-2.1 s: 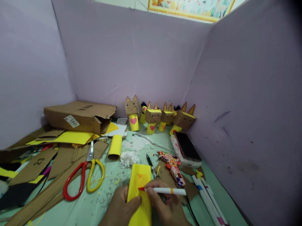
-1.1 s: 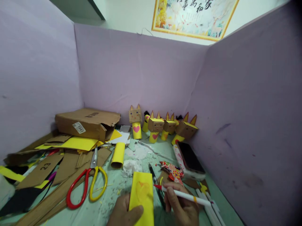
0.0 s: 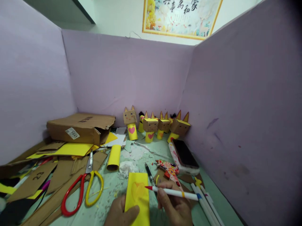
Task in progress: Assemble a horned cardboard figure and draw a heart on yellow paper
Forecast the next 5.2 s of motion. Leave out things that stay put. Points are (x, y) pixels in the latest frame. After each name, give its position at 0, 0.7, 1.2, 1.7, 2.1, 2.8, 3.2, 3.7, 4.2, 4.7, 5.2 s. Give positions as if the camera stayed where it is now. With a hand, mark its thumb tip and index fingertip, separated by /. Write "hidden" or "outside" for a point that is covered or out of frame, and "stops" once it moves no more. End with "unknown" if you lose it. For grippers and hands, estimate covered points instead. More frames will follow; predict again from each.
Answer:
folded yellow paper with orange heart: (138, 201) (138, 202) (137, 216) stops
white marker with orange band: (172, 192) (168, 196) (169, 194) (165, 196) (161, 199) (164, 193) (159, 201) (162, 196) (163, 195) (162, 194) (164, 192)
left hand: (144, 205)/(143, 206) (145, 203)/(143, 203) (143, 208)/(145, 205) (142, 207)/(143, 205) (143, 207)/(143, 206) (143, 208)/(144, 207) (143, 207)/(144, 205) (144, 213)/(146, 210) (144, 211)/(146, 209) (145, 213)/(146, 211) (146, 215)/(147, 213)
right hand: (160, 187)/(156, 190) (156, 191)/(153, 197) (159, 191)/(155, 192) (152, 194)/(148, 194) (150, 194)/(147, 196) (152, 192)/(148, 192) (149, 195)/(145, 199) (151, 193)/(148, 198) (152, 192)/(148, 196) (152, 191)/(148, 191) (154, 190)/(151, 193)

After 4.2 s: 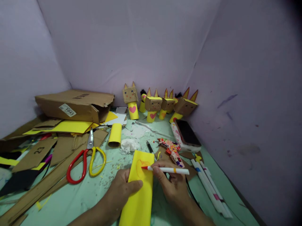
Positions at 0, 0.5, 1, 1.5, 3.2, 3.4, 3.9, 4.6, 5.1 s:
folded yellow paper with orange heart: (139, 187) (140, 188) (140, 187) (142, 179) (138, 188) stops
right hand: (155, 167)/(150, 170) (155, 166)/(151, 166) (157, 165)/(153, 167) (155, 168)/(151, 170) (159, 166)/(155, 165) (153, 170)/(148, 169) stops

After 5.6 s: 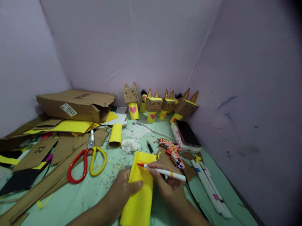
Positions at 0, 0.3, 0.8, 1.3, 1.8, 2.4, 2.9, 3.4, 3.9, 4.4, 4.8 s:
folded yellow paper with orange heart: (140, 188) (141, 187) (140, 187) (140, 187) (140, 187) (140, 188) (140, 188) (140, 188) (140, 187) (136, 181) (136, 183)
white marker with orange band: (162, 171) (163, 169) (164, 169) (161, 170) (166, 171) (165, 172) (164, 171) (164, 171) (172, 167) (170, 181) (165, 185)
left hand: (147, 183)/(148, 178) (147, 184)/(148, 178) (147, 183)/(148, 177) (148, 182)/(148, 178) (147, 184)/(147, 177) (148, 183)/(149, 178) (148, 183)/(148, 177) (150, 183)/(149, 179) (149, 182)/(149, 176) (138, 177)/(139, 172) (139, 176)/(140, 174)
right hand: (152, 168)/(148, 167) (153, 167)/(149, 165) (154, 167)/(149, 166) (152, 168)/(147, 166) (154, 167)/(150, 167) (155, 168)/(150, 169) (154, 169)/(149, 169) (154, 170)/(150, 172) (161, 167)/(158, 165) (158, 176)/(159, 179) (154, 179)/(150, 177)

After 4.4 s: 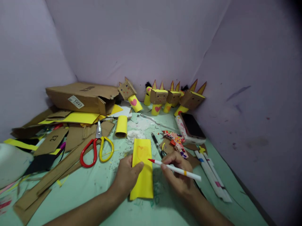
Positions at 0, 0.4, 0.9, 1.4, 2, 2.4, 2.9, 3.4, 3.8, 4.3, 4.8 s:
white marker with orange band: (175, 169) (169, 172) (169, 173) (169, 170) (170, 169) (170, 169) (170, 171) (171, 164) (170, 163) (173, 165) (172, 164)
right hand: (163, 165)/(164, 167) (159, 167)/(155, 165) (155, 166)/(153, 166) (156, 165)/(154, 163) (157, 164)/(154, 163) (157, 162)/(156, 163) (156, 163)/(155, 164) (158, 157)/(156, 158) stops

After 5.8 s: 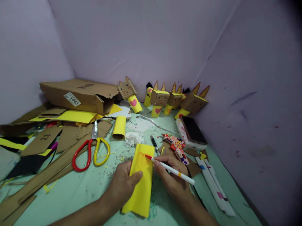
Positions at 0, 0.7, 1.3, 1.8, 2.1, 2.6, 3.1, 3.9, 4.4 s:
folded yellow paper with orange heart: (140, 178) (140, 177) (138, 176) (136, 174) (135, 172) (117, 155) (121, 159) (129, 172) (130, 175)
white marker with orange band: (170, 169) (169, 171) (167, 170) (164, 173) (167, 168) (269, 179) (221, 176) (182, 188) (159, 184)
right hand: (155, 161)/(153, 162) (155, 164)/(152, 166) (153, 166)/(151, 167) (153, 170)/(148, 166) (160, 163)/(154, 152) (242, 165)/(241, 155) (218, 178)/(212, 165) (171, 171)/(176, 169) (149, 168)/(151, 169)

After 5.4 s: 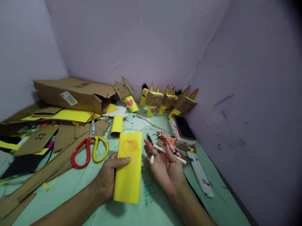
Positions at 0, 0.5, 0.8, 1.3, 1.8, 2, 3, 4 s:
folded yellow paper with orange heart: (129, 166) (132, 170) (136, 175) (122, 159) (126, 163) (128, 165) (124, 157) (130, 167)
white marker with orange band: (168, 153) (164, 157) (166, 161) (187, 166) (168, 169) (164, 169) (197, 171) (215, 181)
small white marker cap: (152, 160) (147, 164) (144, 163) (140, 161) (137, 159) (140, 161) (171, 150) hidden
left hand: (132, 160)/(134, 154) (137, 164)/(140, 157) (140, 168)/(142, 162) (125, 153)/(132, 150) (129, 156)/(135, 152) (131, 157)/(136, 153) (131, 156)/(130, 141) (138, 167)/(134, 156)
right hand: (166, 142)/(162, 146) (160, 146)/(157, 150) (157, 150)/(151, 153) (177, 155)/(165, 157) (156, 163)/(154, 167) (151, 164)/(151, 168) (185, 167)/(179, 162) (205, 165)/(203, 168)

